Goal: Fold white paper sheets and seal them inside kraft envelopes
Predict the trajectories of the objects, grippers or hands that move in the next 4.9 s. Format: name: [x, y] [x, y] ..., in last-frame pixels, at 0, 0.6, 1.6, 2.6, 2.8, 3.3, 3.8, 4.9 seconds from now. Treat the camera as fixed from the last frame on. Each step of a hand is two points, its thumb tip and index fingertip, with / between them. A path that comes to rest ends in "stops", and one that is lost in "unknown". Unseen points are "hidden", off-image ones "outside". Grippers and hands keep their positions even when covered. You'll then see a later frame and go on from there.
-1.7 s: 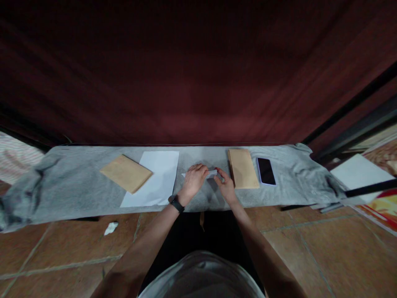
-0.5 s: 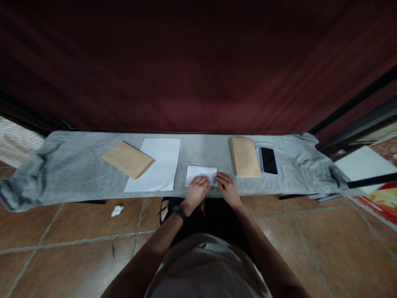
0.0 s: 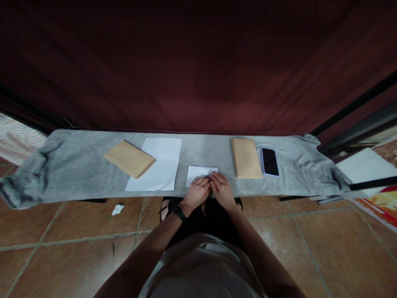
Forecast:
left hand: [210, 188]/[212, 186] [217, 185]/[216, 172] [203, 181]/[202, 169] [203, 180]/[201, 168] [201, 179]/[201, 168] [203, 178]/[198, 167] [210, 181]/[210, 171] [199, 172]/[200, 166]
right hand: [213, 183]/[209, 177] [212, 188]/[209, 177] [207, 180]/[208, 170] [218, 178]/[216, 170] [217, 179]/[216, 170] [218, 178]/[215, 169] [212, 177]/[211, 169] [214, 168]/[209, 167]

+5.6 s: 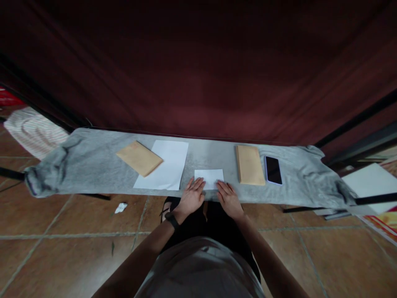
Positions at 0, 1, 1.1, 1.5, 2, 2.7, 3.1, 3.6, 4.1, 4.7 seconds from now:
left hand: [203, 193]/[208, 183] [216, 196]/[215, 182] [215, 197]/[214, 182] [206, 201]/[202, 184] [204, 202]/[200, 185] [152, 174]/[145, 166] [147, 175]/[149, 174] [154, 173]/[155, 169] [158, 170]/[155, 165] [212, 210]/[208, 188]
right hand: [218, 195]/[215, 185] [219, 185]/[220, 174] [219, 185]/[220, 175] [220, 185]/[221, 175] [209, 197]/[210, 183] [208, 195]/[211, 182] [208, 195]/[211, 183] [208, 195]/[211, 183] [209, 192]/[212, 180] [210, 195]/[209, 184]

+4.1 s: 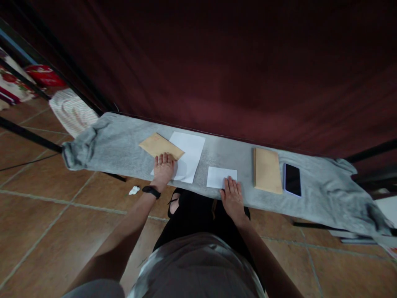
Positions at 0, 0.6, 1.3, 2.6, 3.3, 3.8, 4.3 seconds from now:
left hand: [175, 161]/[172, 155] [223, 208]/[222, 186] [222, 207]/[221, 187] [227, 191]/[221, 174] [239, 182]/[236, 170] [229, 179]/[225, 166] [228, 179]/[224, 167]
right hand: [222, 191]/[225, 179] [222, 194]/[222, 182] [234, 182]/[237, 179] [228, 185]/[230, 175] [235, 188]/[235, 175] [234, 181]/[235, 172] [232, 176]/[235, 166]

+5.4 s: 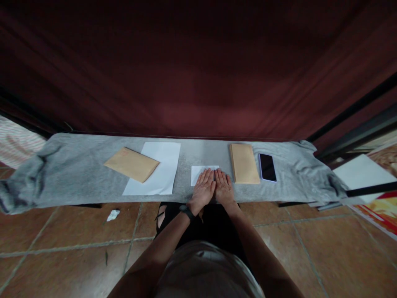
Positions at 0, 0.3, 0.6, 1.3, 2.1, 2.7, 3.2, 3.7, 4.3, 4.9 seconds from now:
left hand: [213, 183]/[212, 172] [208, 182]/[204, 171] [199, 182]/[194, 171] [194, 182]/[193, 177] [195, 176]/[193, 171] [199, 179]/[191, 166] [193, 179]/[193, 164] [211, 190]/[211, 178] [201, 189]/[200, 176] [200, 195]/[198, 181]
right hand: [216, 184]/[215, 173] [214, 183]/[216, 172] [213, 183]/[215, 172] [215, 183]/[217, 173] [208, 188]/[207, 176] [217, 177]/[215, 175] [218, 184]/[219, 177] [216, 182]/[214, 176] [209, 190]/[212, 176] [212, 189]/[214, 177]

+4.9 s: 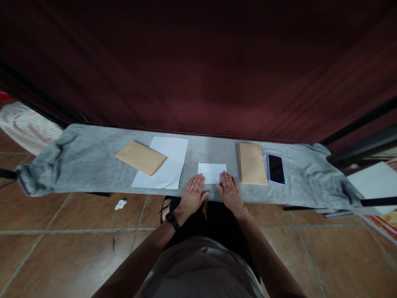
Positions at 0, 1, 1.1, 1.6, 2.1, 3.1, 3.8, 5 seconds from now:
left hand: [206, 192]/[205, 177] [203, 197]/[202, 185] [203, 197]/[202, 185] [208, 196]/[209, 183] [210, 186]/[211, 176] [208, 178]/[206, 168] [184, 176]/[183, 168] [138, 167]/[132, 167]
right hand: [218, 187]/[221, 175] [200, 182]/[198, 173] [203, 187]/[201, 176] [218, 192]/[215, 182] [218, 188]/[216, 179] [213, 176]/[213, 168] [219, 178]/[219, 168] unknown

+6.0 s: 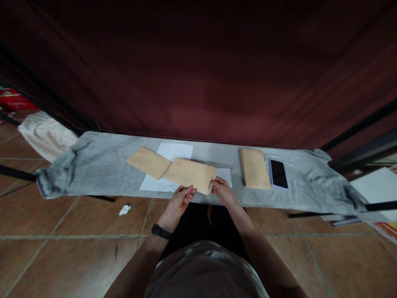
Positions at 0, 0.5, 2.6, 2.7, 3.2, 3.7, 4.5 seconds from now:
kraft envelope: [190, 175] [199, 178] [208, 208] [208, 208] [214, 209] [194, 190] [183, 181]
left hand: [195, 187]/[189, 188] [204, 193]/[200, 195] [211, 223]/[229, 208] [209, 223]/[228, 207] [201, 213]/[219, 199] [193, 201]/[205, 183] [185, 192]/[188, 169]
right hand: [209, 180]/[207, 180] [212, 184]/[212, 182] [201, 217]/[200, 198] [200, 216]/[199, 198] [209, 207]/[208, 197] [222, 190]/[218, 188] [227, 179]/[229, 178]

